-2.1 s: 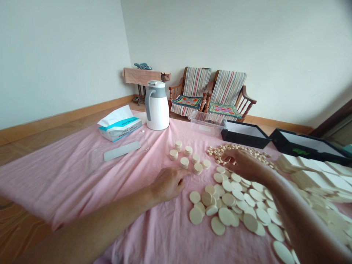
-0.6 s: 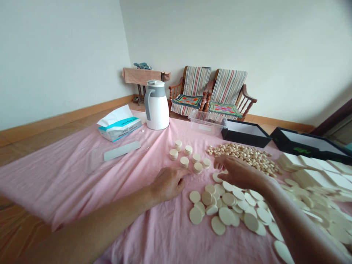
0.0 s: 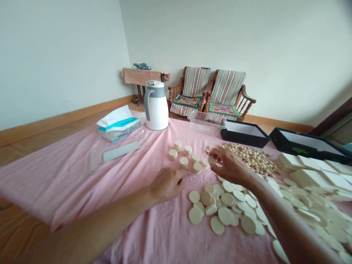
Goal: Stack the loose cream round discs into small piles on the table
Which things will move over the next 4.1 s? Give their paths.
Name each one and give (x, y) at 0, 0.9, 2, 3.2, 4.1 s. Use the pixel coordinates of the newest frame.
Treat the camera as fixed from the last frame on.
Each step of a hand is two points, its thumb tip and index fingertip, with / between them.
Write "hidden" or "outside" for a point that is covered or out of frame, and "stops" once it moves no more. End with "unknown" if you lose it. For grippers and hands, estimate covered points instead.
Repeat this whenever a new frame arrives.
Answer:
cream round disc: (221, 178) (222, 177) (215, 169) hidden hidden
right hand: (215, 165)/(213, 162) (231, 176)/(225, 174) (219, 171)/(215, 169) (199, 158)/(204, 158) (214, 163)/(209, 159)

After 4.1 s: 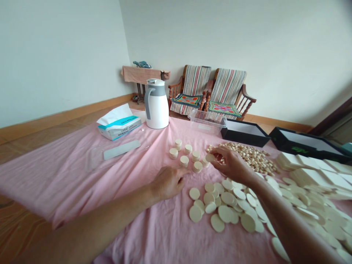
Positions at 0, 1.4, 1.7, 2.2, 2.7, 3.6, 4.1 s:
cream round disc: (210, 187) (210, 187) (211, 170) (209, 172) (207, 174) hidden hidden
cream round disc: (194, 193) (194, 193) (194, 193) (194, 193) (194, 193) (207, 174) (208, 173)
right hand: (214, 161)/(209, 158) (217, 190)/(207, 186) (214, 174)/(212, 171) (205, 187)/(199, 185) (200, 198)/(189, 190) (209, 175)/(206, 172) (229, 188)/(218, 185)

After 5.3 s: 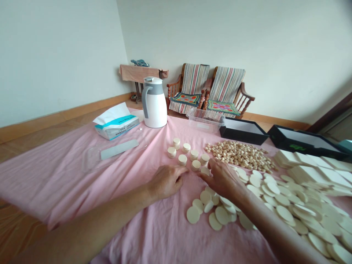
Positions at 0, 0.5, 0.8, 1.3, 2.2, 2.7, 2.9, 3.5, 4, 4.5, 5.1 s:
cream round disc: (205, 171) (213, 166) (211, 167) (211, 167) hidden hidden hidden hidden hidden hidden hidden
cream round disc: (193, 214) (193, 214) (193, 214) (193, 214) (193, 214) (193, 214) (194, 215) (189, 180) (192, 178) hidden hidden
cream round disc: (208, 207) (208, 207) (208, 207) (208, 207) (208, 207) (208, 207) (208, 207) (208, 207) (210, 206) (193, 181) (186, 176)
left hand: (178, 179)/(190, 176) (178, 179)/(189, 176) (179, 179)/(190, 175) (180, 177)/(191, 172) (180, 177)/(191, 172) (189, 183)/(193, 183) (199, 227)/(202, 209) (189, 185)/(195, 181) (214, 217)/(223, 205) (197, 188)/(200, 180) (183, 178)/(197, 172)
right hand: (201, 172)/(209, 171) (212, 169)/(215, 169) (213, 168)/(216, 168) (239, 167)/(234, 168) (217, 167)/(214, 163) (229, 173)/(228, 175) (232, 175)/(229, 177) (233, 176)/(230, 179) (234, 175)/(230, 178) (233, 175)/(231, 179) (231, 177)/(231, 181)

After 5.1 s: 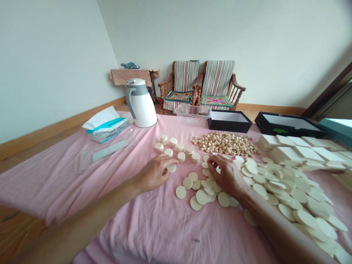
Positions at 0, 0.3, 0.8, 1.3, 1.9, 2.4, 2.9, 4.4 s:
cream round disc: (188, 183) (188, 183) (188, 183) (171, 166) (172, 165) (172, 165) hidden hidden
cream round disc: (193, 177) (193, 177) (193, 177) (193, 177) (193, 177) (180, 162) (172, 165) hidden
cream round disc: (196, 185) (196, 185) (196, 185) (196, 185) (196, 185) (196, 185) (196, 185) (170, 164)
left hand: (167, 170)/(180, 163) (173, 174)/(183, 166) (187, 187)/(188, 186) (171, 168)/(176, 165) (189, 178)/(203, 179) (180, 168)/(188, 161) (174, 169)/(173, 166) (172, 169)/(173, 164)

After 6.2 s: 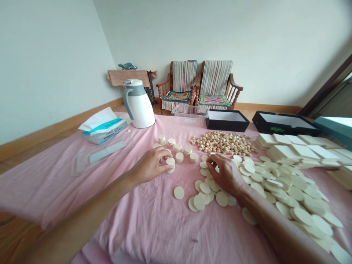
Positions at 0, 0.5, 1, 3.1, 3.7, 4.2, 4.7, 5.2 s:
cream round disc: (179, 192) (179, 192) (182, 183) hidden (187, 172) hidden hidden hidden
cream round disc: (199, 185) (199, 185) (199, 185) (199, 185) (186, 167) hidden hidden hidden
cream round disc: (199, 202) (199, 202) (199, 202) (199, 202) (199, 202) (199, 206) (191, 180) (185, 168)
left hand: (170, 166)/(173, 161) (174, 174)/(174, 166) (180, 186)/(185, 184) (197, 189)/(203, 188) (184, 168)/(197, 166) (196, 202)/(201, 194) (188, 186)/(195, 180) (183, 170)/(191, 170)

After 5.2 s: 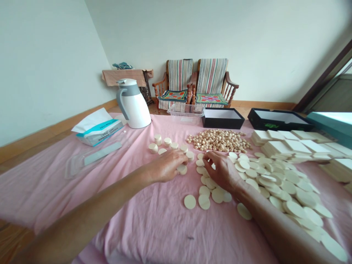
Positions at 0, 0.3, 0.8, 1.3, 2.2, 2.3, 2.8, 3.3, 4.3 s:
cream round disc: (190, 202) (190, 202) (186, 192) (181, 166) (183, 171) (184, 171) (183, 171) (181, 167) (181, 167)
left hand: (179, 169)/(187, 169) (186, 178)/(191, 171) (185, 195)/(190, 191) (181, 169)/(184, 167) unknown
right hand: (207, 161)/(206, 164) (207, 161)/(206, 164) (207, 161)/(207, 165) (207, 161)/(206, 164) (207, 161)/(206, 164) (207, 162)/(206, 165) (207, 161)/(207, 165) (203, 165)/(200, 163) (201, 157)/(201, 156)

